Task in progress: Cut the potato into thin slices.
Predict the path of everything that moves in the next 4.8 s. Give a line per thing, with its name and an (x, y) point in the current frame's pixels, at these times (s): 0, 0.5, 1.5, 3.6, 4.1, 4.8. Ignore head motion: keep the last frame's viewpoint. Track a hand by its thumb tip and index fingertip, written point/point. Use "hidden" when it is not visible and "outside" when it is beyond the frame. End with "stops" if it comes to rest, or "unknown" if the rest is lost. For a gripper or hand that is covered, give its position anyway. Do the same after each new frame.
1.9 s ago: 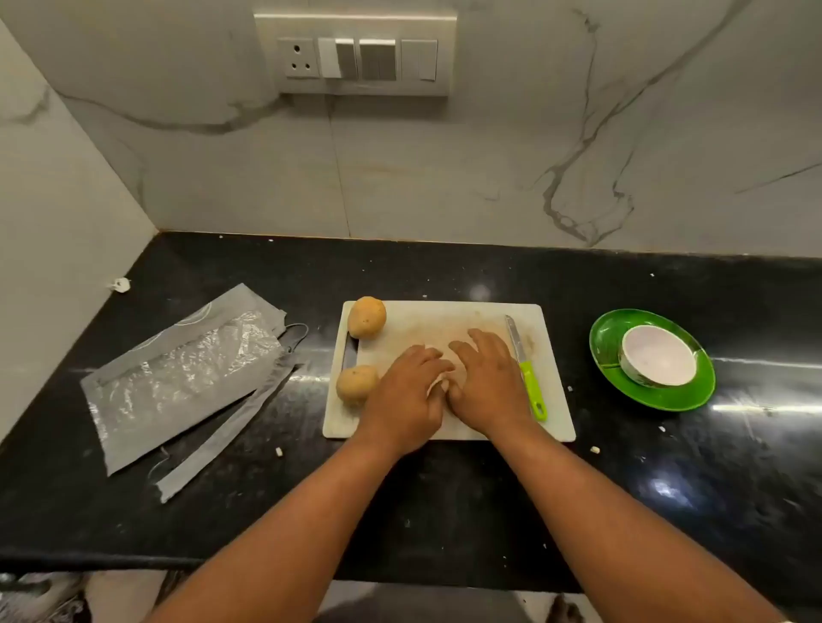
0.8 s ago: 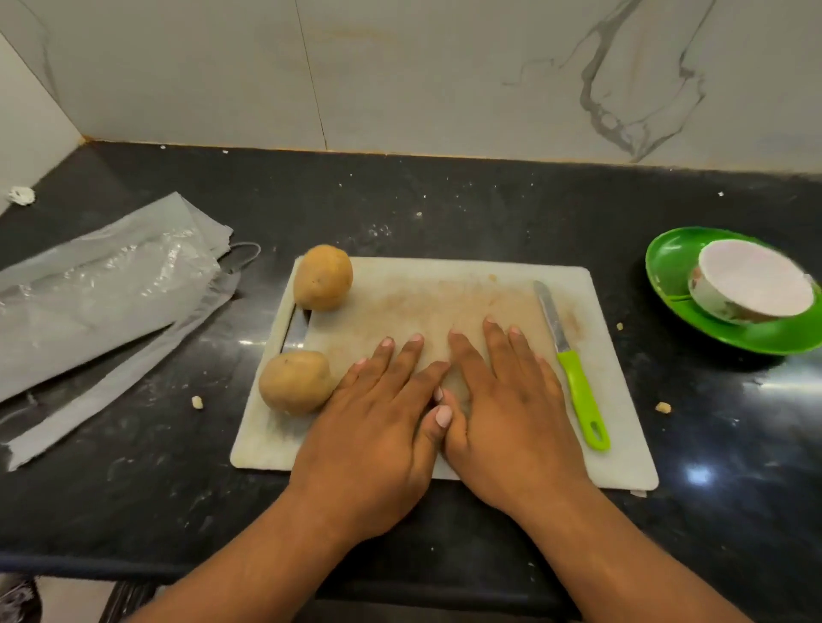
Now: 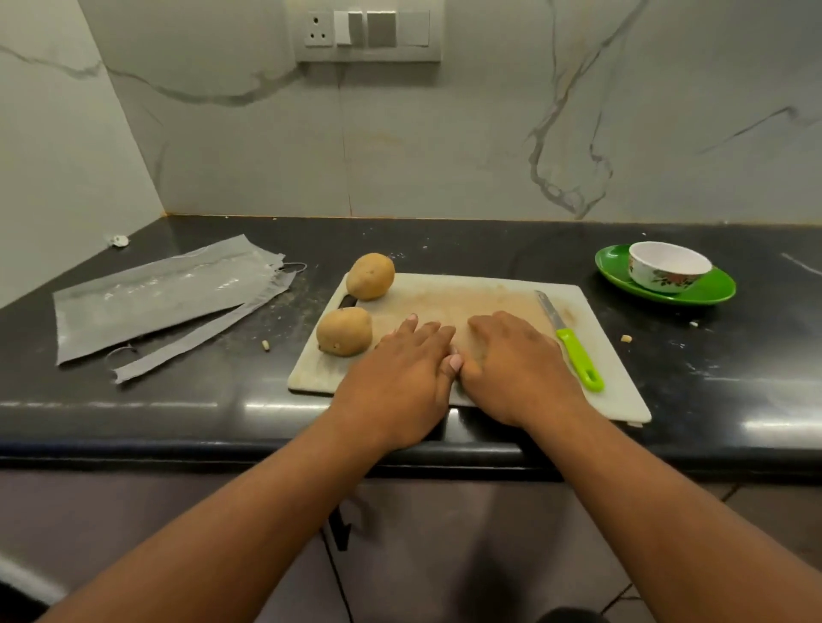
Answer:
potato: (344, 331) (344, 331) (426, 296) (447, 287) (450, 286) (454, 291)
green-handled knife: (570, 342) (570, 342) (519, 302) (471, 276) (476, 294) (483, 314)
left hand: (456, 352)/(455, 322) (459, 355)/(457, 316) (461, 303)/(445, 268) (461, 287)/(455, 265) stops
right hand: (457, 353)/(471, 332) (456, 350)/(465, 326) (529, 297)/(541, 303) (484, 293)/(472, 294) (487, 311)/(478, 277) (495, 332)/(487, 284)

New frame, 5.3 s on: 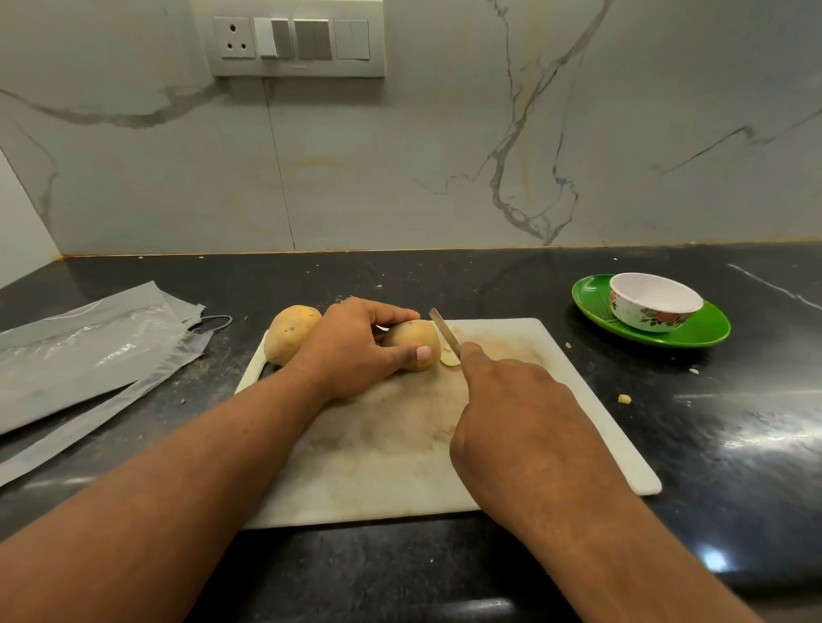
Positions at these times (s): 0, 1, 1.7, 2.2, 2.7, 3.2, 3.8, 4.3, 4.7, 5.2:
green-handled knife: (450, 337) (444, 356) (447, 387) (441, 339) (430, 326) (438, 354) (447, 361) (456, 369) (426, 326) (427, 335)
left hand: (429, 348)/(420, 311) (428, 346)/(419, 310) (427, 343)/(417, 309) (428, 345)/(417, 309) (428, 352)/(415, 318) (429, 348)/(416, 318) (430, 350)/(417, 317) (423, 346)/(413, 314) (425, 354)/(410, 324) (426, 358)/(406, 330)
right hand: (473, 385)/(465, 313) (456, 390)/(449, 340) (464, 436)/(443, 380) (456, 386)/(451, 316) (445, 358)/(441, 321) (441, 383)/(441, 342) (428, 382)/(426, 352) (462, 415)/(455, 356) (434, 372)/(429, 320) (431, 384)/(428, 328)

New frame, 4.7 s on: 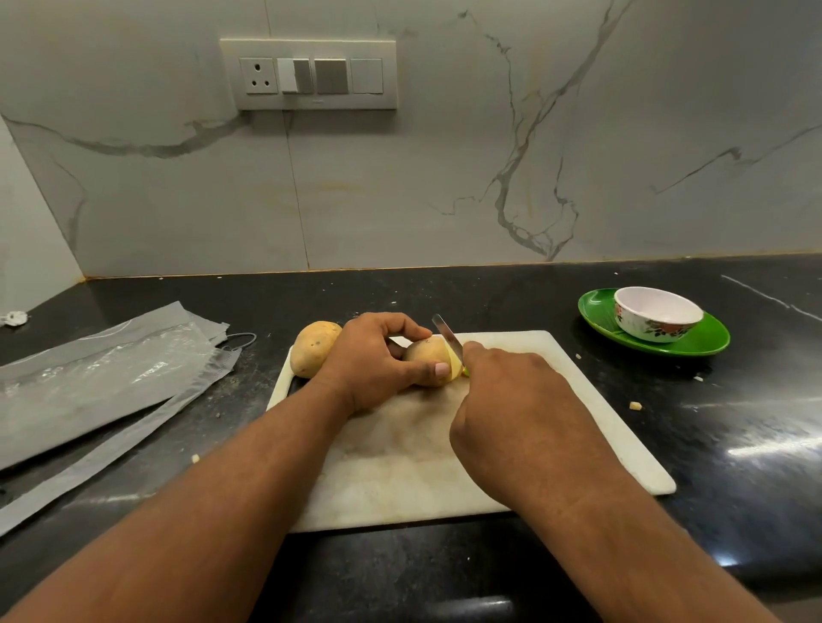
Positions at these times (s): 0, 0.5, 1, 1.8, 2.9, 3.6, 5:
green-handled knife: (452, 340) (452, 348) (455, 378) (468, 400) (474, 384) (450, 357) (452, 385)
left hand: (446, 366)/(430, 338) (448, 370)/(427, 345) (448, 366)/(429, 346) (434, 349)/(420, 347) (441, 378)/(428, 340) (437, 365)/(420, 349) (437, 364)/(419, 356)
right hand: (462, 382)/(454, 334) (458, 394)/(452, 342) (458, 417)/(448, 374) (476, 439)/(464, 393) (489, 424)/(473, 372) (464, 404)/(457, 338) (444, 420)/(439, 397)

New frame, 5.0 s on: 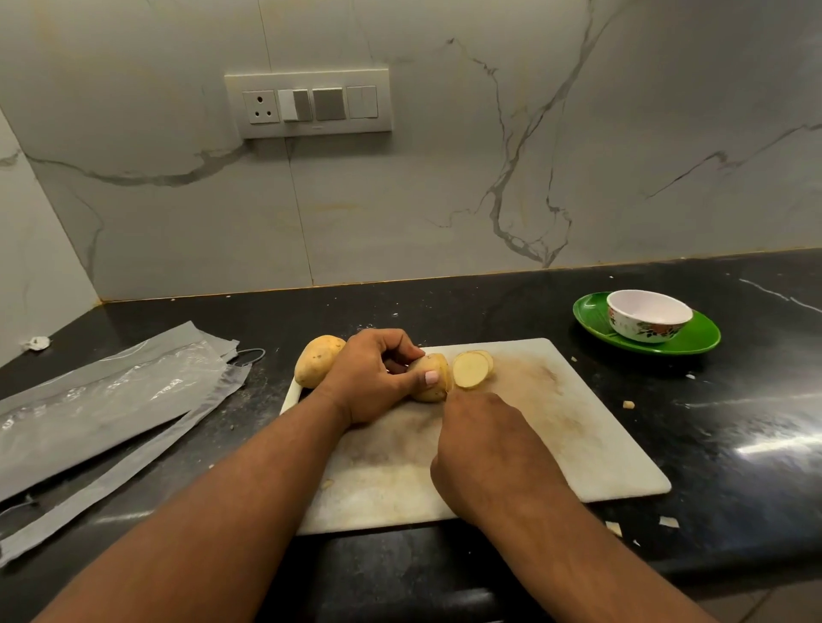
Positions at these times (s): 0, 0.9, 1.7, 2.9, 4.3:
green-handled knife: (451, 390) (447, 372) (452, 401) (458, 414) (448, 377)
right hand: (444, 424)/(439, 403) (463, 415)/(458, 347) (459, 444)/(455, 379) (474, 438)/(459, 400) (461, 406)/(456, 345)

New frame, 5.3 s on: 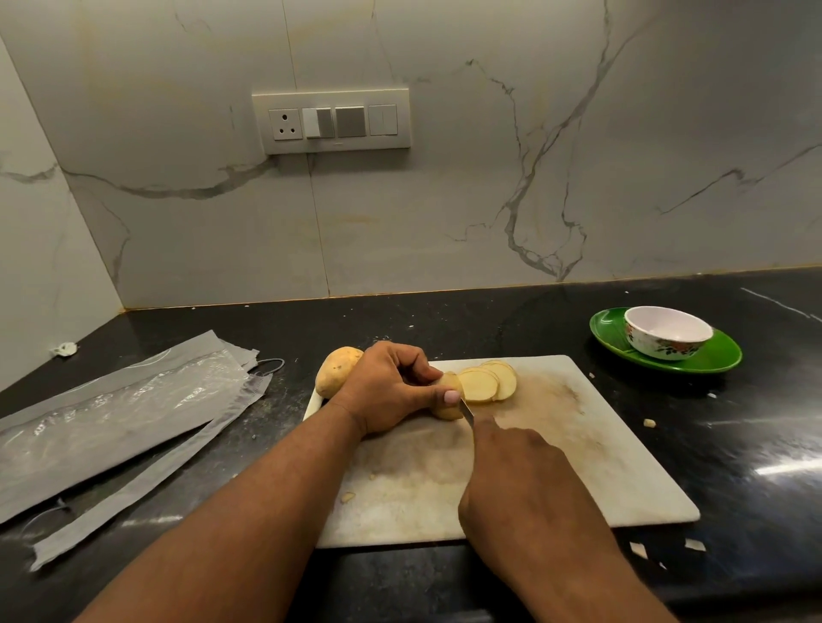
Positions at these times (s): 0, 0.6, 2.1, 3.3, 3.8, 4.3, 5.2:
potato: (447, 394) (448, 396) (437, 396) (439, 401) (416, 403) stops
green-handled knife: (467, 412) (469, 435) (496, 428) (482, 428) (469, 423) (458, 416) (442, 425)
left hand: (458, 391)/(437, 387) (458, 388)/(440, 384) (426, 400)/(447, 380) (457, 411)/(451, 374) (424, 424)/(411, 382) (429, 423)/(410, 379) (421, 425)/(409, 385)
right hand: (479, 446)/(473, 387) (484, 477)/(470, 425) (508, 462)/(505, 395) (503, 470)/(491, 396) (490, 446)/(479, 388) (474, 447)/(465, 381) (463, 461)/(454, 420)

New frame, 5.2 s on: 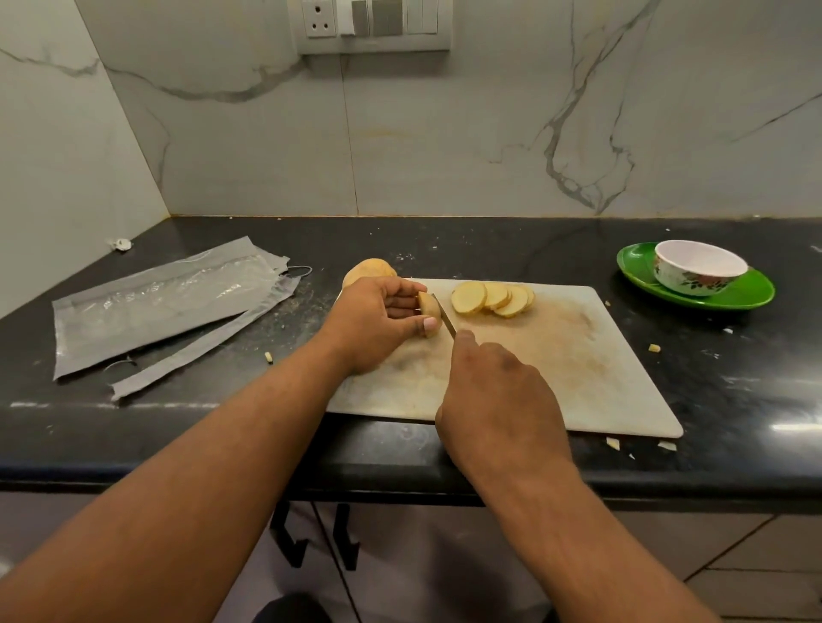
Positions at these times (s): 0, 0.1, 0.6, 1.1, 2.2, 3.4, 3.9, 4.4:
green-handled knife: (448, 322) (446, 319) (467, 352) (448, 312) (439, 328) (432, 298) (436, 311) (434, 314)
left hand: (431, 329)/(425, 294) (431, 330)/(425, 293) (433, 326)/(422, 291) (436, 325)/(423, 288) (433, 327)/(424, 290) (432, 324)/(426, 299) (433, 308)/(426, 311) (426, 288)/(428, 289)
right hand: (464, 353)/(460, 320) (455, 347)/(454, 328) (479, 393)/(472, 340) (453, 352)/(459, 290) (443, 342)/(438, 328) (443, 324)/(440, 289) (439, 350)/(448, 294) (439, 342)/(444, 299)

